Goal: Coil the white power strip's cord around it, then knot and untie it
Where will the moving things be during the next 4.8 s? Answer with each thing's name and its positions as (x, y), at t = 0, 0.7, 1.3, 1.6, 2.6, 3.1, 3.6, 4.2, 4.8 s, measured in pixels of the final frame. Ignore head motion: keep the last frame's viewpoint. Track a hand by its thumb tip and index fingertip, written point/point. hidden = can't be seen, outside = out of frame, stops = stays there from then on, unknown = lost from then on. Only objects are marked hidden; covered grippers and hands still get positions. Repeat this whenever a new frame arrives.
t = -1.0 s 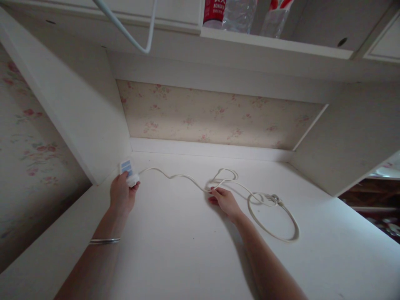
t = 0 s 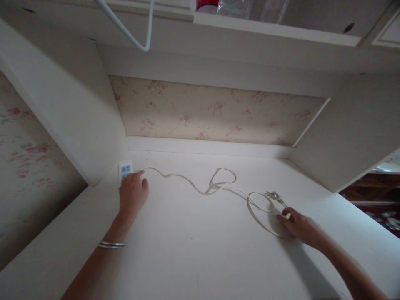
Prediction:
white power strip with cord: (126, 171) (128, 177) (116, 179) (111, 172) (108, 171) stops
left hand: (148, 180)/(147, 174) (198, 179)/(197, 177) (164, 185)/(164, 176) (120, 186)/(121, 180) (197, 208)/(198, 220) stops
right hand: (279, 215)/(283, 220) (298, 187)/(296, 188) (238, 195)/(237, 195) (215, 209)/(217, 218) (184, 230)/(186, 238) stops

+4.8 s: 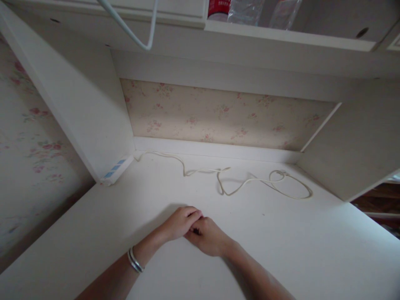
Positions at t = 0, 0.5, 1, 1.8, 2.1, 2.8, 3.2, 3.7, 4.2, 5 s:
left hand: (202, 211)/(200, 224) (201, 211)/(199, 224) (202, 211)/(200, 224) (202, 212)/(205, 220) (202, 213)/(203, 222) (202, 210)/(205, 210) (210, 197)/(202, 180) (181, 183)/(189, 187) (188, 195)/(185, 185) (183, 195)/(178, 176)
right hand: (187, 232)/(190, 241) (187, 232)/(190, 241) (187, 232)/(190, 242) (290, 192)/(293, 191) (282, 193)/(283, 194) (307, 171)/(305, 169) (263, 145)/(258, 140) (230, 128)/(227, 119) (233, 147)/(232, 138) (212, 190)/(209, 190)

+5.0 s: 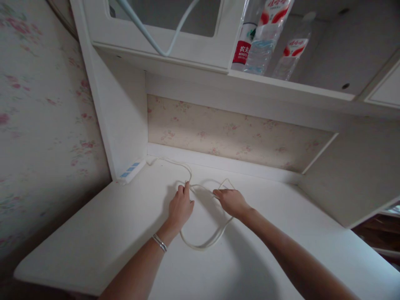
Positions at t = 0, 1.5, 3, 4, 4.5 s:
left hand: (192, 201)/(189, 183) (201, 202)/(199, 197) (195, 191)/(193, 190) (205, 198)/(200, 207) (192, 190)/(191, 198)
right hand: (219, 198)/(216, 198) (240, 167)/(236, 160) (235, 190)/(231, 199) (230, 193)/(224, 198) (277, 200)/(263, 199)

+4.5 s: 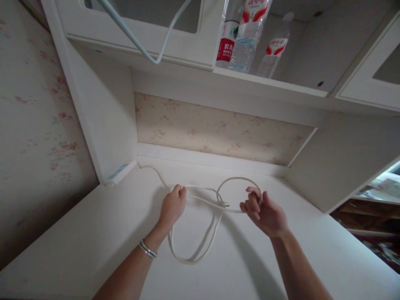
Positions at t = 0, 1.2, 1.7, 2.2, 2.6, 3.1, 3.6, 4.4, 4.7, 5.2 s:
white power strip with cord: (122, 172) (120, 172) (122, 173) (126, 173) (131, 172) (121, 172) (121, 173) (127, 173) (125, 174) (124, 174)
left hand: (183, 189)/(183, 196) (192, 190)/(195, 200) (173, 178)/(173, 190) (178, 183)/(175, 193) (187, 185)/(192, 183) (202, 201)/(202, 199) (195, 194)/(195, 202) (190, 191)/(192, 199) (187, 188)/(190, 194) (188, 194)/(192, 183)
right hand: (262, 193)/(250, 192) (276, 163)/(280, 170) unknown

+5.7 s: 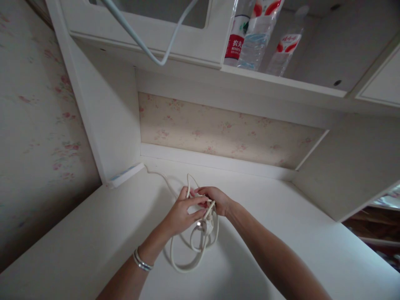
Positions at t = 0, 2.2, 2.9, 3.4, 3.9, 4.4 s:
left hand: (205, 211)/(209, 201) (191, 190)/(183, 202) (209, 209)/(210, 204) (194, 198)/(195, 188) (194, 196)/(194, 187) (194, 195)/(196, 195)

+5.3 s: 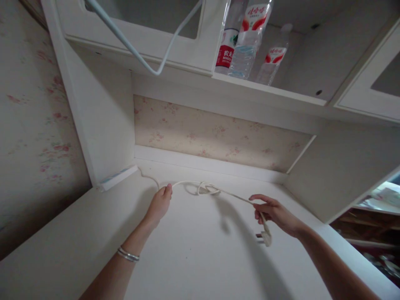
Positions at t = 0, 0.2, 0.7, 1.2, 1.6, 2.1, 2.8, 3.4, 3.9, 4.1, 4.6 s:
white power strip with cord: (119, 178) (119, 178) (113, 179) (114, 180) (117, 179) (119, 179) (119, 179) (119, 180) (117, 189) (119, 189) (118, 193)
left hand: (173, 185)/(174, 195) (180, 187)/(184, 188) (189, 192)/(193, 194) (189, 194)/(191, 203) (186, 193)/(189, 208) (187, 195)/(186, 202) (206, 219)/(198, 192) (193, 212)/(196, 195) (179, 200)/(179, 205) (178, 205)/(176, 211) (194, 191)/(197, 197)
right hand: (255, 205)/(250, 203) (227, 212)/(222, 212) (198, 183)/(198, 201) (199, 186)/(196, 181) (192, 203)/(188, 188) (199, 205)/(201, 216) (205, 192)/(208, 202) (225, 198)/(233, 207) (282, 197)/(280, 202) (270, 190)/(268, 189) (200, 189)/(194, 193)

